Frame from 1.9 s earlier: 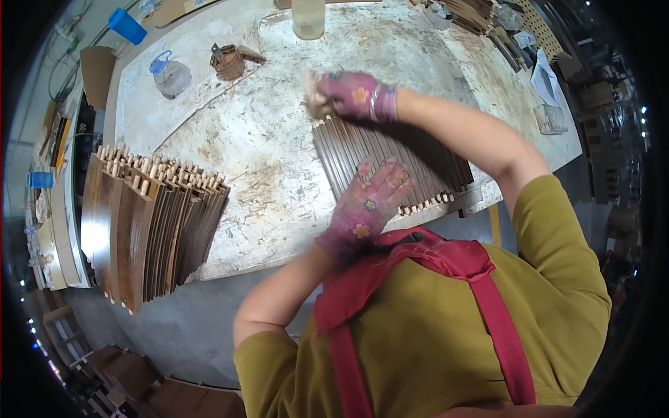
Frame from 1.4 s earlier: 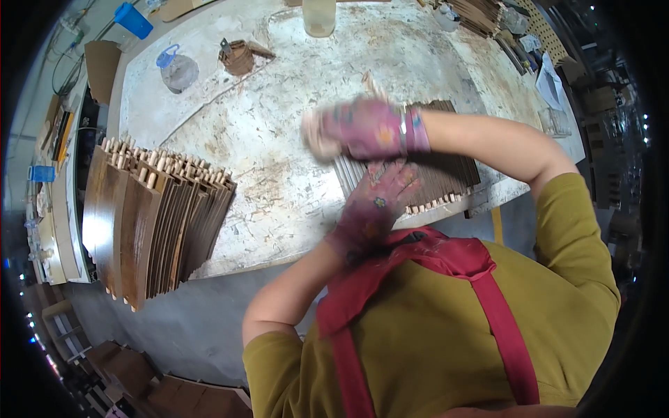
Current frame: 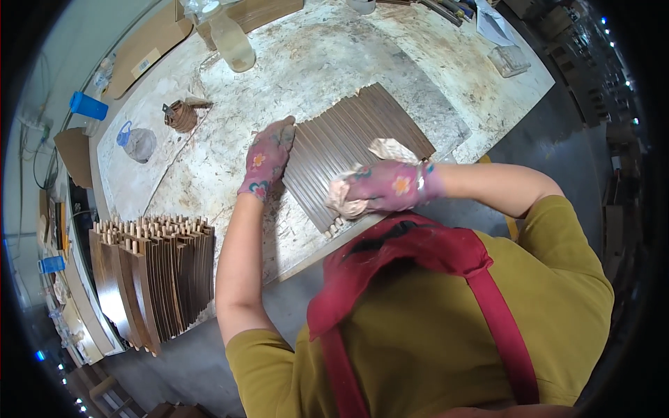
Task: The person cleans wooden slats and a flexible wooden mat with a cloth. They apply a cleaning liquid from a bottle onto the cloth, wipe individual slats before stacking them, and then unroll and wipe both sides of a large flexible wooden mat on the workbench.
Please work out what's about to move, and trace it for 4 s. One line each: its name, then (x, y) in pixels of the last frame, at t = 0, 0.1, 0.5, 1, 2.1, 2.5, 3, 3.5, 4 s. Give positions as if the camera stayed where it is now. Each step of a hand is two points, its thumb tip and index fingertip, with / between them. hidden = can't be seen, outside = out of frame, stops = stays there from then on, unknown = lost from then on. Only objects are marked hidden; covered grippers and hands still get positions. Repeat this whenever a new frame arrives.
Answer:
stained cleaning cloth: (350, 191) (369, 152) (312, 143) (297, 102) (334, 93) (333, 83) (334, 83) (380, 38) (328, 24)
clear bottle with white cap: (231, 41) (231, 41) (231, 41) (231, 41) (231, 41) (231, 41) (231, 41) (231, 41) (265, 26)
left hand: (293, 127)/(291, 116) (312, 133)/(309, 117) (401, 187)/(414, 163) (407, 181)/(422, 156) (437, 165)/(433, 156) (438, 161)/(431, 152) (438, 161)/(432, 152) (235, 40)/(215, 33) (272, 33)/(253, 19)
right hand: (360, 196)/(348, 190) (378, 150)/(373, 149) (330, 148)/(315, 137) (306, 116)/(301, 109) (358, 112)/(344, 107) (349, 96)/(341, 89) (345, 92)/(336, 83) (383, 14)/(373, 19) (336, 3)/(328, 3)

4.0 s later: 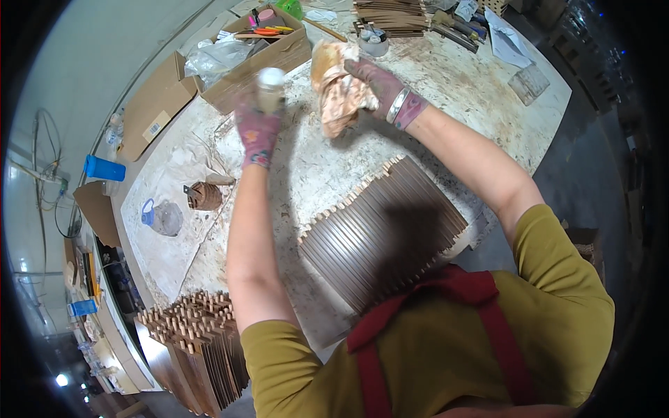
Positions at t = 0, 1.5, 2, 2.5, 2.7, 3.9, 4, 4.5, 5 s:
stained cleaning cloth: (339, 88) (339, 132) (397, 117) (440, 144) (438, 151) (391, 191) (366, 169) (367, 168) (381, 166)
clear bottle with white cap: (270, 92) (283, 120) (244, 125) (257, 125) stops
left hand: (279, 101)/(255, 86) (267, 126)/(284, 94) (245, 127)/(220, 109) (465, 239)/(465, 199) (463, 239)/(465, 200) (457, 229)/(460, 207) (458, 228)/(462, 201) stops
right hand: (344, 62)/(334, 61) (350, 117)/(330, 114) (420, 95)/(401, 97) (451, 121)/(432, 111) (446, 138)/(428, 116) (404, 197)/(383, 191) (389, 177)/(369, 167) (389, 180)/(372, 174) (391, 170)/(383, 160)

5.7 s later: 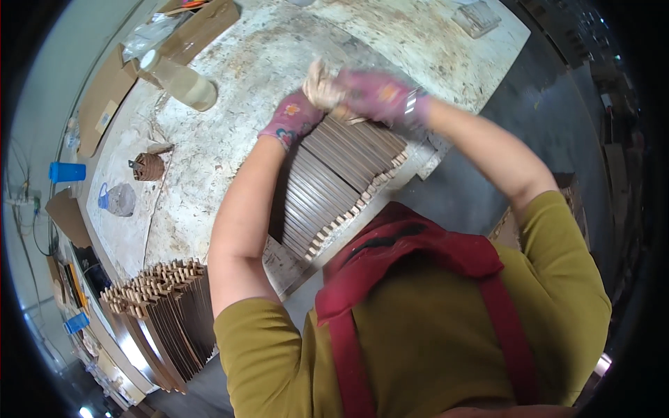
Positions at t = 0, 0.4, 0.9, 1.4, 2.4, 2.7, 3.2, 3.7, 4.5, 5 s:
stained cleaning cloth: (325, 91) (432, 129) (391, 156) (312, 187) (315, 201) (337, 244) (361, 110) (388, 134) (366, 116) (375, 126)
bundle of brown wooden slats: (329, 178) (332, 170) (313, 168) (327, 162) (329, 161) (328, 167) (322, 178) stops
left hand: (328, 104)/(327, 90) (332, 91)/(333, 82) (313, 102)/(314, 75) (279, 140)/(272, 109) (282, 156)/(274, 127) (279, 157)/(272, 129) (343, 95)/(353, 76) (345, 100)/(345, 93) (348, 100)/(352, 89) (347, 99)/(355, 91)
right hand: (343, 95)/(337, 73) (432, 135)/(421, 119) (397, 169)/(379, 150) (326, 212)/(307, 197) (315, 225)/(307, 212) (340, 257)/(325, 247) (370, 118)/(366, 100) (385, 129)/(377, 118) (356, 151)/(342, 140) (349, 150)/(337, 135)

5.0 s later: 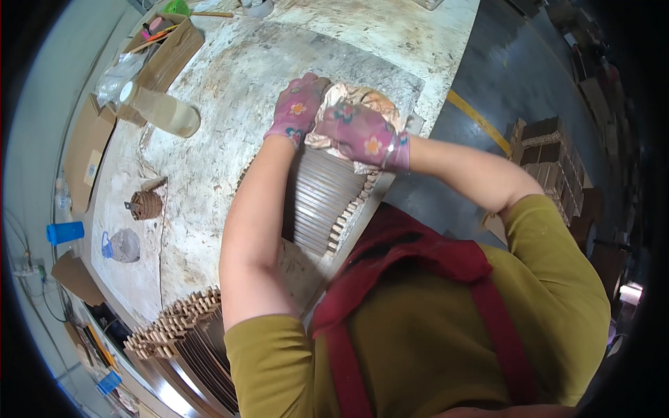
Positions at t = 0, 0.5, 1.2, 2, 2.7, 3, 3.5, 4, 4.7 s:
stained cleaning cloth: (358, 113) (370, 126) (393, 137) (328, 50) stops
bundle of brown wooden slats: (319, 180) (319, 180) (319, 180) (319, 180) (303, 185) (303, 188) (302, 194) (319, 172) (373, 178)
left hand: (325, 93)/(329, 84) (327, 91)/(325, 86) (328, 89)/(324, 88) (226, 253)/(216, 248) (266, 233)/(236, 222) (273, 274)/(252, 268) (286, 259)/(272, 288) (286, 225)/(266, 252) (324, 257)/(302, 260)
right hand: (340, 139)/(325, 128) (359, 149)/(347, 140) (401, 160)/(387, 153) (346, 94)/(329, 92) (359, 144)/(348, 124) (318, 75)/(300, 90) (226, 172)/(215, 194) (234, 132)/(228, 152) (284, 147)/(269, 162)

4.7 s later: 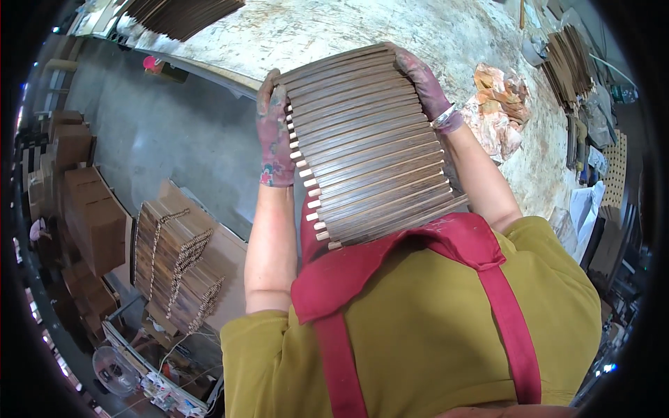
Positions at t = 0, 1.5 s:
bundle of brown wooden slats: (366, 146) (196, 281)
left hand: (280, 89)/(277, 73) (198, 315)/(204, 303)
right hand: (399, 54)/(382, 46) (171, 268)/(180, 267)

